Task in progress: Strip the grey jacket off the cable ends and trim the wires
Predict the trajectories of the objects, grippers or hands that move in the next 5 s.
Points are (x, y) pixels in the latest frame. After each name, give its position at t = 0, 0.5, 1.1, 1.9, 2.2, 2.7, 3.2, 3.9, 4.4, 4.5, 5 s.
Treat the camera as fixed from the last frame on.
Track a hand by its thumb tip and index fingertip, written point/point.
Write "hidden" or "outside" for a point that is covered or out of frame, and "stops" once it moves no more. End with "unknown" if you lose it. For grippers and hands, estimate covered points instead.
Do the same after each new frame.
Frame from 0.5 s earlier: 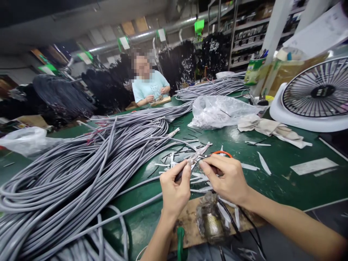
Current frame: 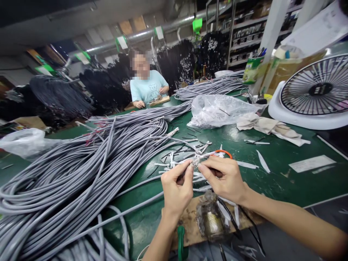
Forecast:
grey cable with stripped end: (187, 168) (193, 165) (173, 158) (180, 165) (182, 161) (181, 161) (182, 162) (179, 161) (181, 161) (181, 161) (187, 162)
left hand: (193, 167)/(196, 162) (193, 167)/(196, 162) (176, 159)/(180, 157) (181, 166)/(184, 159) (186, 165)/(186, 155) (185, 158)/(188, 158) (186, 163)/(186, 158) (182, 159)/(184, 158) (181, 161)/(185, 171) (181, 162)/(185, 172) (188, 165)/(190, 159)
right hand: (200, 167)/(199, 174) (194, 193)/(193, 197) (187, 150)/(186, 153) (187, 169)/(185, 173) (191, 153)/(192, 161) (196, 161)/(194, 164) (192, 159)/(193, 164) (185, 192)/(184, 193) (192, 158)/(192, 161) (192, 159)/(192, 162) (194, 158)/(194, 167)

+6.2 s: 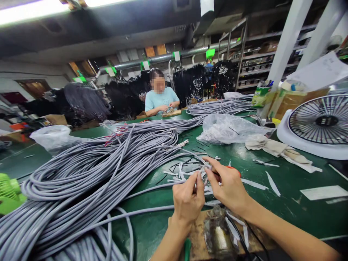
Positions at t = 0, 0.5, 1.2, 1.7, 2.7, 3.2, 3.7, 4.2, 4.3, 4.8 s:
grey cable with stripped end: (200, 174) (189, 168) (194, 170) (199, 171) (195, 169) (197, 173) (194, 174) (193, 172) (191, 171) (195, 173)
left hand: (199, 178)/(201, 170) (187, 169)/(191, 172) (193, 171)/(195, 168) (201, 174)/(204, 173) (198, 172)/(200, 168) (200, 175)/(204, 174) (199, 171)/(191, 171) (197, 172)/(199, 168) (195, 171)/(197, 168) (199, 174)/(200, 170)
right hand: (207, 171)/(201, 159) (202, 171)/(205, 170) (204, 168)/(209, 182) (204, 170)/(207, 183) (207, 169)/(206, 169) (202, 171)/(203, 179) (209, 167)/(212, 165) (220, 155)/(217, 158) (219, 154)/(218, 154) (207, 169)/(207, 169)

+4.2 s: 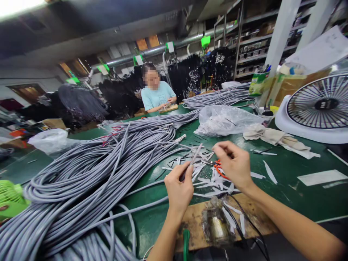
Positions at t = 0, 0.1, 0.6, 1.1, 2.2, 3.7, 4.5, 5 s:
grey cable with stripped end: (188, 167) (186, 166) (190, 168) (191, 170) (203, 174) (186, 164) (189, 167) (188, 168)
left hand: (192, 167)/(194, 163) (190, 166)/(192, 163) (193, 169)/(195, 165) (196, 171)/(192, 165) (197, 182)/(203, 190) (189, 165)/(192, 167) (193, 168)/(195, 162) (192, 167)/(183, 164)
right hand: (214, 148)/(212, 151) (212, 147)/(212, 148) (202, 163)/(201, 163) (201, 160)/(200, 166) (221, 138)/(220, 149) (201, 159)/(206, 157) (199, 167)/(197, 173) (198, 167)/(201, 178)

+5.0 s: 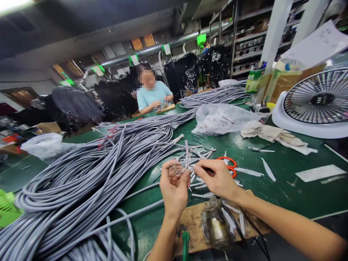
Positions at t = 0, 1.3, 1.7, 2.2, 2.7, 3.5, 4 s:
grey cable with stripped end: (185, 169) (187, 170) (185, 170) (191, 167) (192, 169) (181, 165) (187, 174)
left hand: (188, 168)/(180, 165) (190, 171)/(187, 168) (189, 170)/(186, 167) (193, 170)/(197, 166) (196, 172)/(192, 176) (184, 163)/(190, 169) (186, 164)/(188, 176)
right hand: (195, 168)/(199, 179) (194, 168)/(194, 176) (193, 169)/(194, 178) (207, 164)/(205, 172) (196, 168)/(194, 151) (212, 154)/(215, 150) (194, 171)/(192, 176)

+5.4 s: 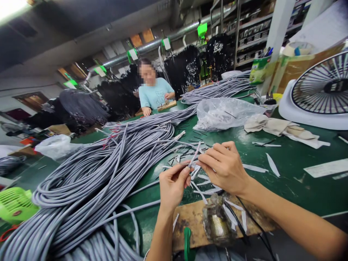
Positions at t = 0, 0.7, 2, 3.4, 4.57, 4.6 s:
grey cable with stripped end: (188, 167) (191, 167) (193, 167) (171, 169) (187, 162) (186, 162)
left hand: (191, 167)/(193, 161) (192, 169)/(193, 161) (190, 167)/(193, 172) (158, 159)/(162, 162) (189, 161)/(196, 163) (188, 161)/(196, 163)
right hand: (200, 161)/(201, 162) (198, 160)/(201, 165) (199, 160)/(199, 162) (193, 161)/(198, 166) (204, 145)/(205, 150) (206, 142)/(206, 147)

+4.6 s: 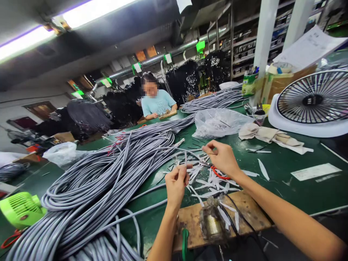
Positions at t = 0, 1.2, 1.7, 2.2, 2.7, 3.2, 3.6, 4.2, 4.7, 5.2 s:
grey cable with stripped end: (184, 167) (186, 174) (191, 173) (193, 174) (180, 170) (182, 170) (183, 171) (185, 173) (190, 174) (191, 178)
left hand: (185, 166)/(193, 167) (197, 180)/(185, 155) (194, 174)/(201, 176) (197, 180)/(200, 177) (180, 167)/(183, 164) (182, 170)/(185, 166) (184, 173)/(184, 167) (188, 175)/(189, 170) (189, 177)/(193, 175) (196, 178)/(199, 182)
right hand: (202, 149)/(202, 153) (193, 165)/(192, 168) (194, 164)/(194, 167) (192, 166)/(206, 175) (188, 171)/(191, 181) (192, 169)/(197, 181) (193, 171)/(202, 184) (197, 165)/(201, 177) (200, 171)/(198, 172) (198, 166)/(197, 170)

